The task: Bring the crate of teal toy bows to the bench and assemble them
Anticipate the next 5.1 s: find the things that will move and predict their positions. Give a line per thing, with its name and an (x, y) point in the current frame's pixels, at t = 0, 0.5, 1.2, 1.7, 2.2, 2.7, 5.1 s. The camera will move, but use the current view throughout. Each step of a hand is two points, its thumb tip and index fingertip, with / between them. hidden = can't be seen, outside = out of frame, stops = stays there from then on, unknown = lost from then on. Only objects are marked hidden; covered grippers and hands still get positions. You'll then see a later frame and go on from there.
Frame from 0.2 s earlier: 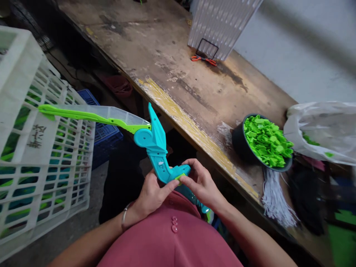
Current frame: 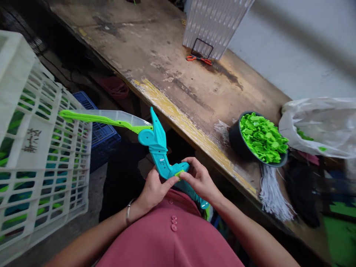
teal toy bow with green limbs: (170, 171) (177, 173) (180, 174) (183, 176) (183, 175) (185, 173) (165, 176)
small green plastic insert: (179, 174) (185, 178) hidden hidden hidden hidden hidden
small green plastic insert: hidden hidden hidden hidden (191, 187) (190, 184) (167, 185)
left hand: (178, 176)/(174, 169) (187, 182)/(181, 174) (186, 169)/(188, 168) (183, 170)/(186, 168) (185, 173)/(188, 173) (191, 191)/(195, 175) (173, 171)/(174, 171)
right hand: (179, 173)/(181, 165) (185, 176)/(190, 170) (236, 155)/(232, 158) (265, 142)/(265, 145) (192, 185)/(189, 182) (192, 183)/(192, 181) (236, 181)/(236, 185)

